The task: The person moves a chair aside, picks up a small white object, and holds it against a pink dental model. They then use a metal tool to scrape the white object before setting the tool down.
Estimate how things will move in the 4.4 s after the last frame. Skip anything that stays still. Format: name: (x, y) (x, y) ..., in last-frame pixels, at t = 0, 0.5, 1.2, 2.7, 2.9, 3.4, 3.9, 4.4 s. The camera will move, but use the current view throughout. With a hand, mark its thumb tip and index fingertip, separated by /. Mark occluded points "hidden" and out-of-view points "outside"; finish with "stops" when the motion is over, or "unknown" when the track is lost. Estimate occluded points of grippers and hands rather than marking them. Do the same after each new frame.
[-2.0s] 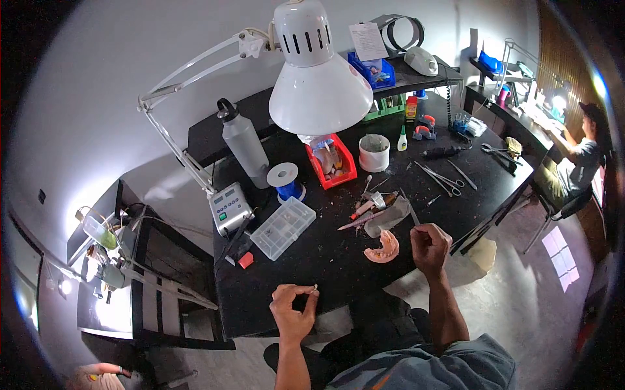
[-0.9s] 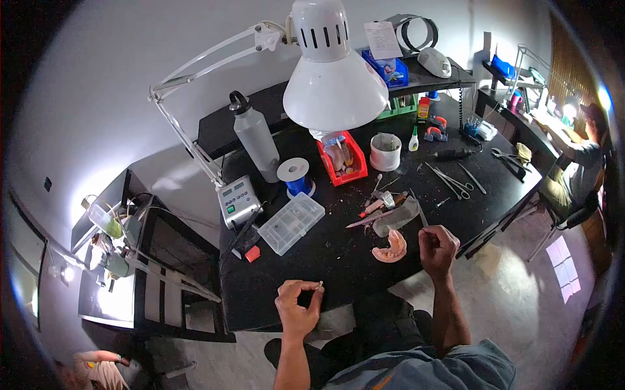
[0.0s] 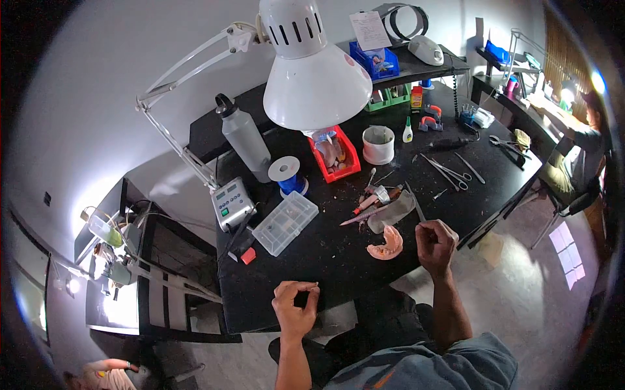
small white artificial tooth: (316, 284) (316, 284) (316, 284) (281, 290) (271, 291) (274, 291) (273, 292) hidden
left hand: (315, 287)/(312, 287) (314, 287)/(311, 288) (314, 288)/(311, 287) (280, 293)/(277, 290) (270, 297)/(268, 294) (274, 296)/(270, 290) (273, 299)/(268, 295) (285, 308)/(281, 303)
right hand: (420, 227)/(423, 226) (419, 228)/(423, 227) (419, 227)/(423, 227) (385, 274)/(389, 273) (336, 288)/(342, 288) (336, 280)/(337, 280) (337, 283)/(339, 283) (336, 280)/(337, 277)

